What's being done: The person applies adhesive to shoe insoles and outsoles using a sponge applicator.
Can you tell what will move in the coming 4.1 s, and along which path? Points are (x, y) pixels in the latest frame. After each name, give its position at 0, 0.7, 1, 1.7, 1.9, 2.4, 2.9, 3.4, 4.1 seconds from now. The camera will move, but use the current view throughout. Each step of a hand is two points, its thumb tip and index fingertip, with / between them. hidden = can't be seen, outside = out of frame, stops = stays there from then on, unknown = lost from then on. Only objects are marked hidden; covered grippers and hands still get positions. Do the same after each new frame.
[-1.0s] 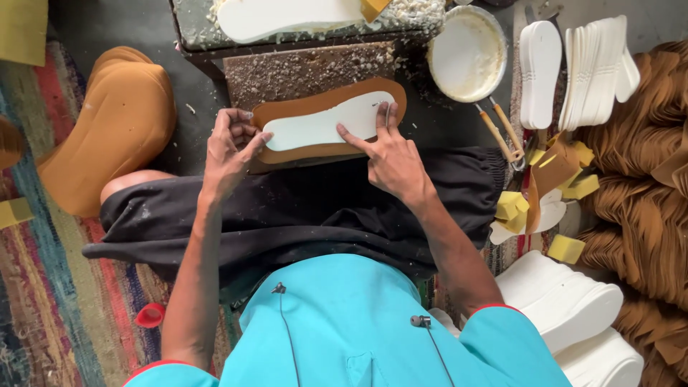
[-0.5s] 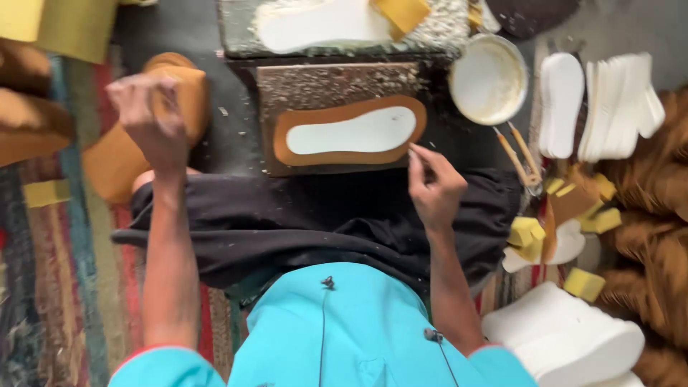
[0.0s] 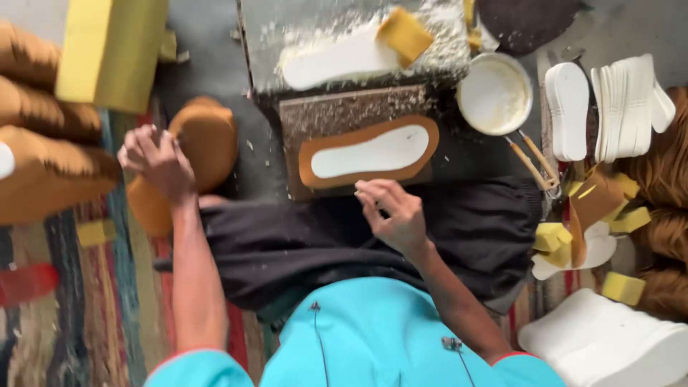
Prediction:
brown sole piece: (191, 163) (337, 223) (361, 142) (354, 141) stops
yellow sponge applicator: (404, 35) (404, 35) (404, 35) (404, 35) (396, 8) (491, 76) (376, 10) (427, 1) (354, 64)
white foam insole: (344, 58) (344, 58) (344, 58) (344, 58) (344, 58) (340, 41) (332, 27) (349, 27) (343, 32)
left hand: (174, 142)/(166, 139) (307, 246)/(326, 210) (296, 142)/(294, 127) (268, 106)/(259, 92) (273, 87)/(271, 71) (269, 88)/(265, 69) (282, 82)/(282, 66) (303, 62)/(290, 57) (275, 79)/(286, 52)
right hand: (364, 190)/(363, 179) (386, 200)/(394, 184) (414, 118)/(418, 112) (403, 76)/(422, 70) (394, 40)/(397, 13) (488, 98)/(499, 74) (367, 39)/(356, 25) (407, 32)/(406, 12) (342, 97)/(331, 64)

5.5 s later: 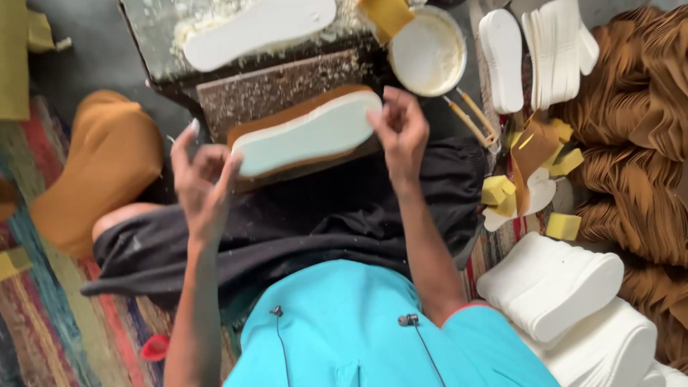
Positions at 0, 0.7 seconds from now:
left hand: (235, 162)/(195, 131) (242, 154)/(213, 133)
right hand: (366, 117)/(378, 99) (353, 119)/(347, 113)

